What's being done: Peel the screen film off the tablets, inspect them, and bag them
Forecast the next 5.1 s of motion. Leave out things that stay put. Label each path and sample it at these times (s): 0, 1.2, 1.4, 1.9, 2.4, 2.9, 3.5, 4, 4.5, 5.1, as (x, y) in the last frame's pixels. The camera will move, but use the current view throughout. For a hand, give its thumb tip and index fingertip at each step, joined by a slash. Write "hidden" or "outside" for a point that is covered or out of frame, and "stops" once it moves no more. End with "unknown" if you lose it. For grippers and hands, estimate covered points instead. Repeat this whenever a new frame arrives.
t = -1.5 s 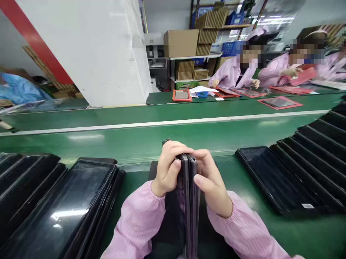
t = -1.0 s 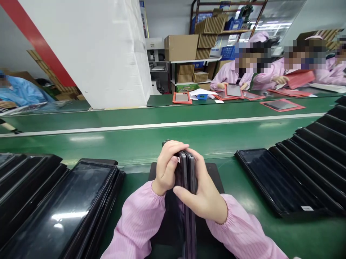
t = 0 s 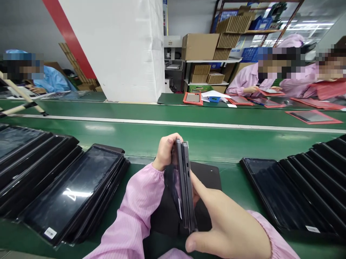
gray tablet in protective film: (180, 185) (181, 174) (180, 178) (183, 181) (189, 196) (188, 193) (189, 195) (173, 192) (154, 180) (155, 178)
gray tablet with white label: (189, 185) (189, 174) (187, 178) (192, 181) (199, 196) (197, 194) (197, 196) (185, 189) (159, 180) (161, 177)
left hand: (171, 137)/(180, 148) (172, 134)/(179, 145) (171, 131)/(176, 144) (176, 137)/(189, 144) (184, 150)/(202, 148) (183, 148)/(188, 157) (182, 151)/(189, 157) (160, 136)/(167, 146) (150, 124)/(157, 138) (150, 125)/(155, 136)
right hand: (179, 241)/(178, 166) (184, 203)/(180, 161) (183, 217)/(183, 156) (187, 195)/(186, 153) (188, 200)/(186, 156) (188, 193)/(185, 153) (186, 192)/(184, 155) (176, 226)/(177, 165) (156, 241)/(157, 172) (165, 190)/(156, 166)

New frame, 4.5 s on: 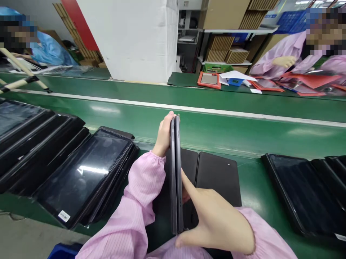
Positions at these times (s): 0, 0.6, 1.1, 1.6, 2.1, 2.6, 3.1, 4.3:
gray tablet in protective film: (174, 176) (173, 173) (175, 172) (176, 173) (184, 189) (203, 209) (200, 208) (198, 209)
gray tablet with white label: (180, 176) (181, 173) (182, 172) (184, 173) (192, 189) (213, 211) (209, 209) (207, 210)
left hand: (170, 107)/(176, 125) (168, 109)/(173, 124) (168, 109)/(174, 124) (168, 109)/(175, 123) (180, 115)/(190, 131) (216, 201)/(222, 143) (213, 195)/(218, 144) (211, 173)/(216, 152)
right hand: (176, 242)/(175, 166) (187, 189)/(175, 160) (187, 187)/(175, 160) (187, 188)/(176, 161) (191, 188)/(183, 156) (204, 195)/(204, 151) (200, 194)/(200, 151) (199, 204)/(202, 156)

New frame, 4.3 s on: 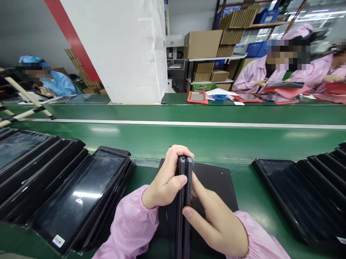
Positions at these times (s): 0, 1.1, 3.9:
gray tablet in protective film: (180, 209) (173, 179) hidden
gray tablet with white label: (187, 209) (173, 184) hidden
left hand: (187, 175)/(192, 159) (153, 180)/(166, 175) unknown
right hand: (183, 207)/(181, 163) (184, 169)/(184, 169) (211, 180)/(207, 179)

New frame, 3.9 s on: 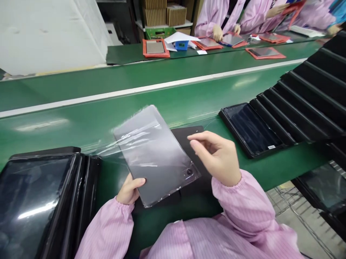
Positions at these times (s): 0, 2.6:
right hand: (191, 143)/(187, 144) (189, 155)/(186, 155)

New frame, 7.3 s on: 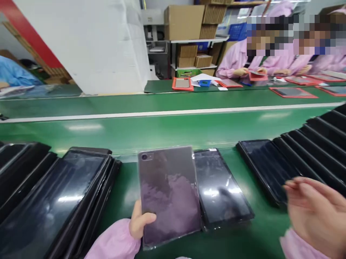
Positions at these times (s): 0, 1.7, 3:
gray tablet in protective film: (169, 194) (168, 202) (166, 200)
left hand: (154, 214)/(156, 199) (159, 226)/(157, 223) (159, 228)/(156, 220)

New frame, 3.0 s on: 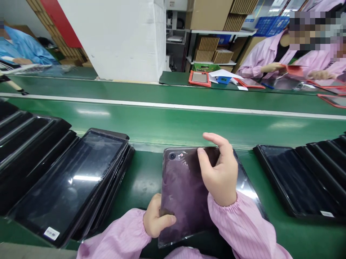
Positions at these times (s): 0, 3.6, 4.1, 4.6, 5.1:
gray tablet in protective film: (189, 194) outside outside outside outside
gray tablet with white label: (242, 187) (242, 187) (242, 187) (242, 187) (226, 187)
black foam pad: (237, 196) (237, 196) (237, 196) (237, 196) (225, 192)
clear screen film: (242, 186) (242, 186) (242, 186) (242, 186) (226, 185)
right hand: (203, 148)/(205, 135) outside outside outside (228, 185)/(232, 184)

